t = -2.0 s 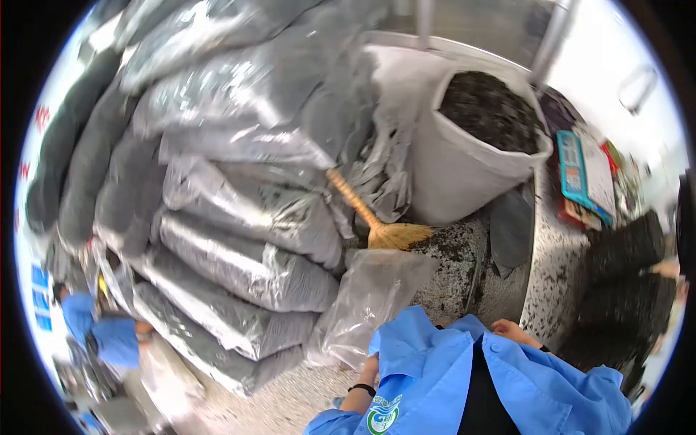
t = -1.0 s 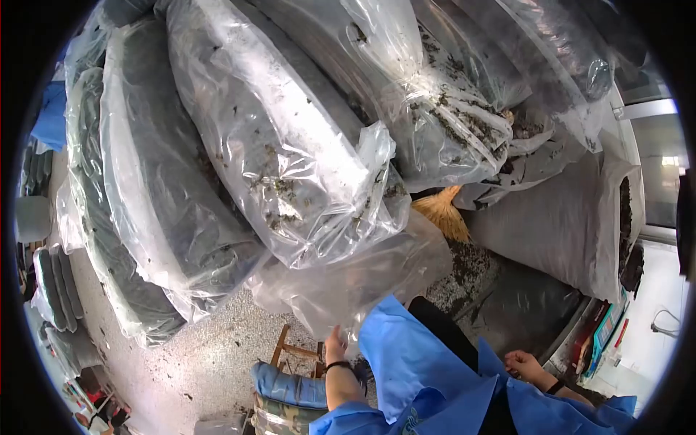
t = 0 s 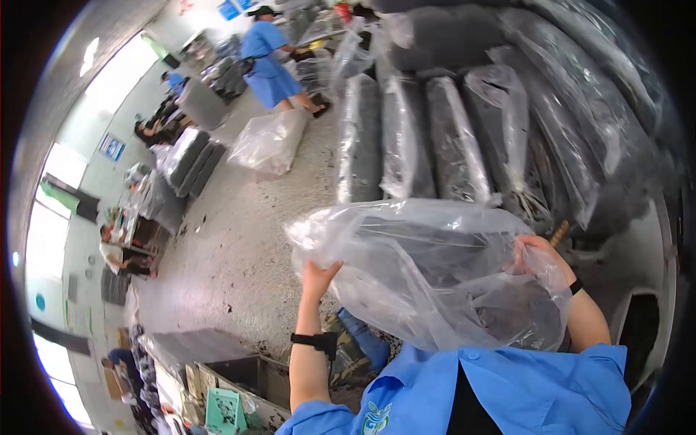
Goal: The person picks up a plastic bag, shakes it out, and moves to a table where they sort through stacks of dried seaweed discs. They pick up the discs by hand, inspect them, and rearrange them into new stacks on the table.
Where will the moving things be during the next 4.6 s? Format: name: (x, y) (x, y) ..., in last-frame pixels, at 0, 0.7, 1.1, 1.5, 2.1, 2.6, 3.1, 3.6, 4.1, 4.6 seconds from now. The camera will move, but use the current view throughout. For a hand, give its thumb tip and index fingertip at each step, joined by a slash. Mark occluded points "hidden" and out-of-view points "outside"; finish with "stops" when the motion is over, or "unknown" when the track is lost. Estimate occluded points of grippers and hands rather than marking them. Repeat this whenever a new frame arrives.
clear empty plastic bag: (435, 272) (314, 266) (279, 254) (255, 244) (108, 285) (72, 329) (145, 401) (172, 418) stops
left hand: (328, 258)/(312, 243) (296, 258)/(288, 245) (288, 237)/(282, 237) (260, 235)/(261, 236) (183, 336)/(181, 338) (197, 333)/(200, 338) (214, 353)/(222, 358) unknown
right hand: (521, 240)/(518, 248) (368, 226)/(364, 229) (269, 216)/(267, 224) (229, 231)/(233, 235) (103, 242)/(100, 244) (68, 293)/(65, 295) (142, 400)/(144, 399) unknown

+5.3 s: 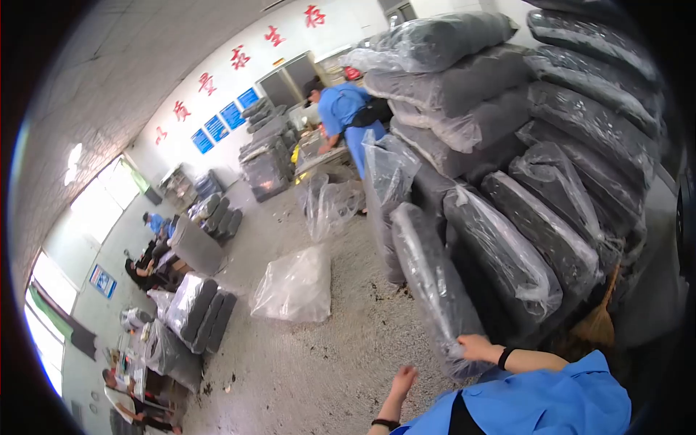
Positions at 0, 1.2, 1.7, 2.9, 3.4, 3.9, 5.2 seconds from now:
plastic-wrapped dark bale: (435, 288) (543, 340) (597, 312) (645, 354) hidden hidden hidden
left hand: (415, 369)/(411, 367) (549, 332)/(546, 337) (576, 343)/(577, 322) (641, 338)/(644, 333) unknown
right hand: (461, 352)/(458, 345) (628, 302)/(628, 295) (623, 321)/(626, 311) outside outside outside unknown

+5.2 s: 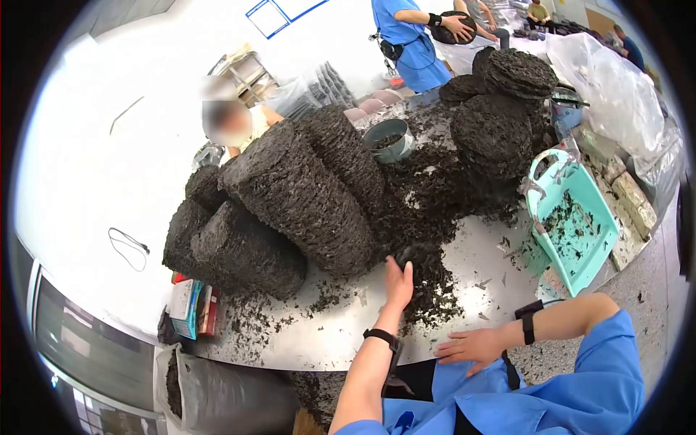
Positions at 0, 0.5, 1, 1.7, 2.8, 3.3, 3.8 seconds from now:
left hand: (409, 264)/(388, 257) (351, 350)/(334, 341) (350, 347)/(332, 340) (348, 344)/(330, 335) (281, 308)/(272, 290) outside unknown
right hand: (462, 372)/(438, 356) (407, 270)/(398, 259) (391, 236)/(396, 222) outside/(347, 426) unknown

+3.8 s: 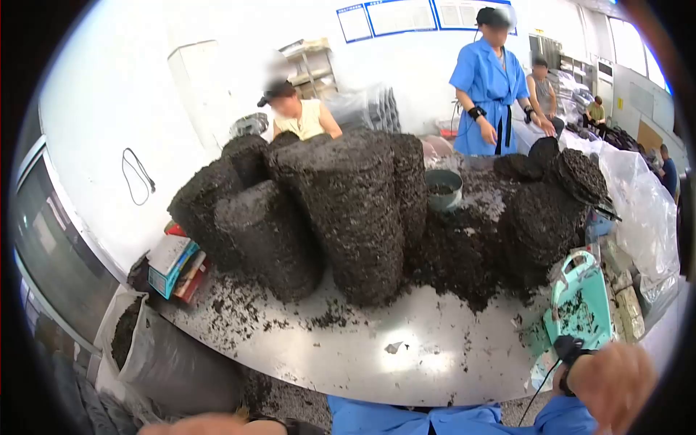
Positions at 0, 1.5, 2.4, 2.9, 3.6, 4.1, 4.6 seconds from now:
tall stack of seaweed discs: (353, 212) (297, 227) (445, 300) (445, 298) (452, 298) (473, 324) (418, 269)

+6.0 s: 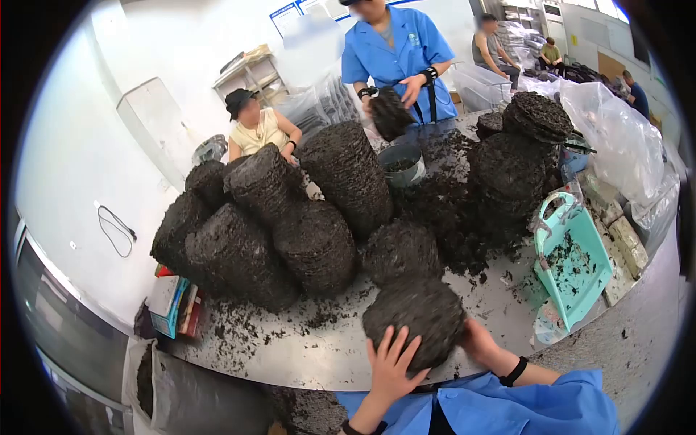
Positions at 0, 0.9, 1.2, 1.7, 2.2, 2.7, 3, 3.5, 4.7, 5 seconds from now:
tall stack of seaweed discs: (415, 321) (422, 315) (429, 315) stops
dried seaweed disc: hidden (332, 313) (333, 334) (333, 334) (339, 326) (443, 253) (452, 255) (449, 258) (433, 267) (346, 280)
left hand: (426, 369)/(416, 338) (303, 345)/(312, 334) (320, 352)/(303, 348) (347, 339)/(330, 326) (320, 333)/(314, 325) (409, 287)/(403, 275) (431, 299)/(427, 288) (426, 301)/(419, 287) (411, 299)/(406, 286) (331, 314)/(324, 305)
right hand: (460, 322)/(449, 315) (460, 302)/(462, 278) (471, 295)/(469, 277) (467, 300)/(471, 276) (452, 322)/(450, 306) (425, 302)/(426, 294) (432, 289)/(432, 283) (428, 294)/(427, 288) (533, 274)/(532, 268) (539, 286)/(538, 273)

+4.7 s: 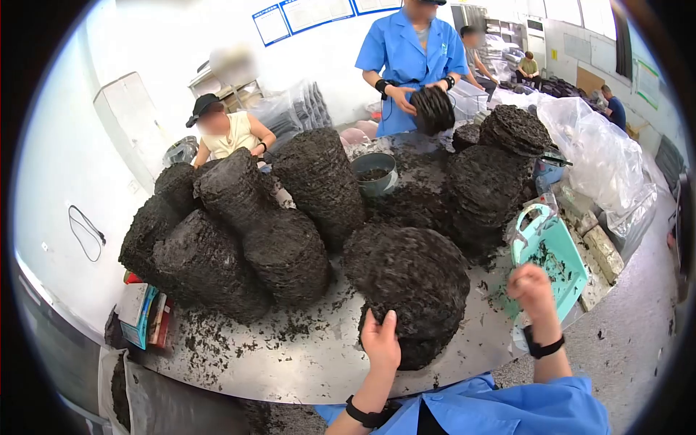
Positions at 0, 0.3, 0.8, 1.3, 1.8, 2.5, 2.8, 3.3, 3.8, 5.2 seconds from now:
dried seaweed disc: (411, 281) (321, 293) (310, 343) (310, 343) hidden hidden hidden hidden hidden hidden
dried seaweed disc: hidden hidden (407, 313) (406, 314) (310, 320) (313, 340) hidden hidden hidden hidden
dried seaweed disc: hidden hidden hidden hidden (410, 314) (405, 316) (315, 307) (321, 336) (321, 336) hidden
left hand: (389, 312)/(383, 299) (306, 328)/(298, 319) (371, 362)/(344, 331) (420, 364)/(410, 328) (275, 351)/(281, 340) (417, 357)/(410, 329) (273, 343)/(284, 331) (396, 361)/(400, 335) (354, 357)/(322, 333) (419, 355)/(415, 325)
right hand: (512, 285)/(511, 279) (517, 296)/(516, 283) (452, 304)/(450, 292) (448, 315)/(446, 279) (440, 321)/(451, 280) (456, 316)/(449, 281) (456, 318)/(449, 284) (460, 311)/(457, 282) (461, 307)/(462, 288) (469, 307)/(460, 291)

